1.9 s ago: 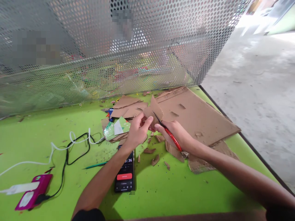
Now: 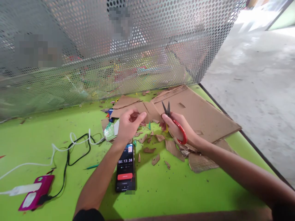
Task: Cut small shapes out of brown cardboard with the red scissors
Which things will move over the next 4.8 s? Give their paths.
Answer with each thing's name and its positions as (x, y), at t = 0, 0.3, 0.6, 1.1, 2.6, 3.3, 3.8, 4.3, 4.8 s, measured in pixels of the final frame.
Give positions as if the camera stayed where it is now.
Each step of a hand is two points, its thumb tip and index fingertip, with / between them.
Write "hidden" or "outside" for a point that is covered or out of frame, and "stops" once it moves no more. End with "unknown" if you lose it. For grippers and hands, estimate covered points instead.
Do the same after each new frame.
red and yellow scissors: (173, 122) (165, 133) (167, 131) (167, 132) (167, 131) (168, 129) (168, 132) (167, 132) (169, 123)
angular brown cardboard piece: (147, 111) (140, 105) (146, 109) (147, 110) (148, 112) (147, 112) (147, 113) (147, 113) (143, 111)
pointed brown cardboard offcut: hidden hidden hidden hidden hidden hidden hidden (157, 112) (160, 107)
left hand: (147, 113)/(141, 118) (142, 110)/(137, 111) (150, 114)/(144, 115) (151, 115)/(146, 116) (154, 117)/(148, 118) (154, 117)/(148, 118) (155, 118)/(148, 120) (155, 117)/(147, 120) (150, 114)/(144, 113)
right hand: (160, 115)/(163, 124) (151, 128)/(158, 134) (152, 127)/(158, 128) (150, 131)/(157, 114) (152, 124)/(158, 115) (151, 129)/(160, 106) (152, 126)/(158, 116) (153, 125)/(162, 123) (156, 117)/(162, 119)

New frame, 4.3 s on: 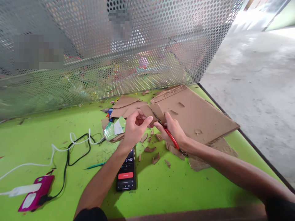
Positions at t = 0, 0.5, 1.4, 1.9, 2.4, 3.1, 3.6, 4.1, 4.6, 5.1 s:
red and yellow scissors: (167, 131) (169, 122) (169, 117) (173, 114) (171, 120) (173, 120) (174, 120) (173, 123) (173, 122) (171, 124)
pointed brown cardboard offcut: (157, 111) (160, 106) stops
left hand: (155, 116)/(147, 119) (150, 113)/(144, 113) (151, 127)/(145, 118) (166, 138)/(161, 119) (175, 142)/(166, 112) (175, 140)/(167, 113) (173, 140)/(167, 115) (175, 141)/(167, 116) (172, 140)/(165, 117) (173, 142)/(166, 119)
right hand: (153, 124)/(161, 123) (156, 116)/(162, 118) (172, 118)/(168, 116) (166, 108)/(168, 112) (168, 110)/(166, 119) (170, 109)/(159, 112) (172, 110)/(161, 110) (170, 115)/(159, 116) (170, 114)/(161, 115) (169, 118)/(159, 118)

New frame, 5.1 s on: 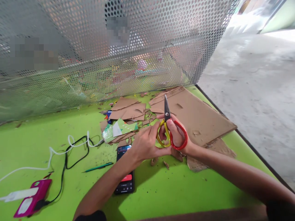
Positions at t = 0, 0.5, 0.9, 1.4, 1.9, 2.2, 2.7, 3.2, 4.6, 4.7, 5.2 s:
red and yellow scissors: (169, 126) (170, 119) (169, 122) (168, 124) (172, 119) (172, 118) (172, 118) (171, 119) (174, 119) stops
angular brown cardboard piece: hidden (149, 129) (148, 129) (151, 129) (156, 122) stops
small curved cardboard shape: (148, 151) (148, 151) (148, 151) (148, 151) (148, 151) (148, 151) (148, 151) (149, 152) (151, 123) stops
left hand: (171, 144)/(164, 121) (156, 139)/(150, 124) (146, 133)/(146, 130) (152, 133)/(152, 127) (141, 134)/(141, 130) (141, 144)/(140, 140) (140, 137)/(141, 137) (144, 153)/(147, 150) (150, 126)/(152, 121) (151, 127)/(153, 121) (153, 127)/(154, 121)
right hand: (167, 119)/(157, 120) (162, 115)/(162, 116) (156, 118)/(160, 122) (155, 126)/(159, 122) (160, 121)/(163, 118) stops

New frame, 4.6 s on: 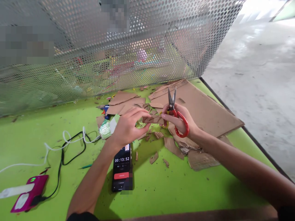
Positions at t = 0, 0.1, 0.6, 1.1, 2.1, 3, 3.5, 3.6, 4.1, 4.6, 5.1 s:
red and yellow scissors: (175, 115) (176, 115) (178, 114) (177, 114) (178, 113) (177, 114) (171, 115) (171, 116) (170, 120) (171, 117) (171, 117)
angular brown cardboard piece: (156, 119) (156, 119) (157, 119) (157, 119) (158, 118) (156, 118) (159, 123) (159, 124) (155, 126) stops
small curved cardboard shape: (150, 119) (151, 119) (151, 119) (151, 120) (151, 119) (150, 119) (143, 133) (143, 134) hidden hidden hidden
left hand: (149, 123)/(151, 117) (150, 123)/(152, 117) (152, 123)/(153, 118) (152, 123)/(154, 118) (150, 122)/(153, 118) (151, 122)/(152, 118) (140, 135)/(140, 133) (138, 137)/(138, 135) (135, 136)/(134, 134) (137, 141)/(137, 139) (137, 129)/(137, 127)
right hand: (159, 117)/(164, 113) (160, 116)/(165, 112) (161, 115)/(165, 111) (161, 116)/(165, 112) (162, 114)/(166, 111) (159, 118)/(165, 112) (167, 120)/(165, 116) (168, 121)/(166, 118) (169, 120)/(168, 121) (166, 116)/(166, 117) (164, 117)/(166, 117)

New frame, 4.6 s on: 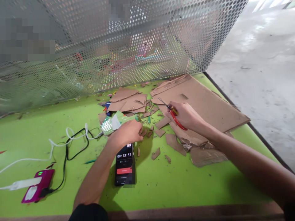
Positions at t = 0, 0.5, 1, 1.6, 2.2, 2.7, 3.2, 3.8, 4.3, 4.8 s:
red and yellow scissors: (173, 114) (173, 113) (168, 124) (159, 151) (178, 112) (181, 110) (180, 113) (180, 113) (181, 108) (177, 109)
small curved cardboard shape: (156, 153) (156, 153) (156, 153) (156, 136) (156, 115) (159, 113) (160, 114) (160, 114) (165, 109) (163, 112)
left hand: (139, 138)/(139, 136) (139, 126)/(138, 124) (141, 129)/(139, 127) (137, 120)/(137, 117) (148, 112)/(146, 108) (158, 117)/(153, 108) (160, 118)/(156, 109) (156, 120)/(154, 110) (153, 149)/(155, 142) (153, 125)/(153, 124)
right hand: (168, 112)/(168, 113) (166, 113)/(168, 113) (163, 123)/(164, 126) (160, 149)/(157, 153) (163, 121)/(171, 112) (165, 118)/(174, 108) (163, 120)/(171, 109) (164, 121)/(172, 109) (165, 114)/(174, 104) (164, 117)/(171, 106)

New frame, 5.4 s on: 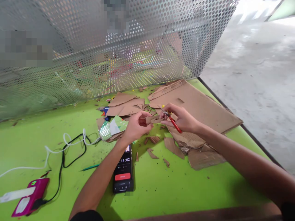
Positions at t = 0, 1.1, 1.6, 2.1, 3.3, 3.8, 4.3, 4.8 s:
red and yellow scissors: (171, 118) (175, 110) (175, 112) (173, 114) (171, 110) (172, 110) (174, 109) (175, 110)
small curved cardboard shape: (155, 118) (156, 116) (154, 118) (154, 118) (152, 112) stops
left hand: (154, 126)/(151, 117) (156, 119)/(151, 115) (158, 121)/(153, 116) (158, 121)/(155, 116) (158, 116)/(154, 111) stops
right hand: (160, 124)/(163, 115) (159, 115)/(168, 107) (158, 118)/(166, 110) (157, 119)/(165, 111) (155, 113)/(164, 108) (156, 111)/(165, 107) (157, 108)/(166, 106) (155, 113)/(166, 107)

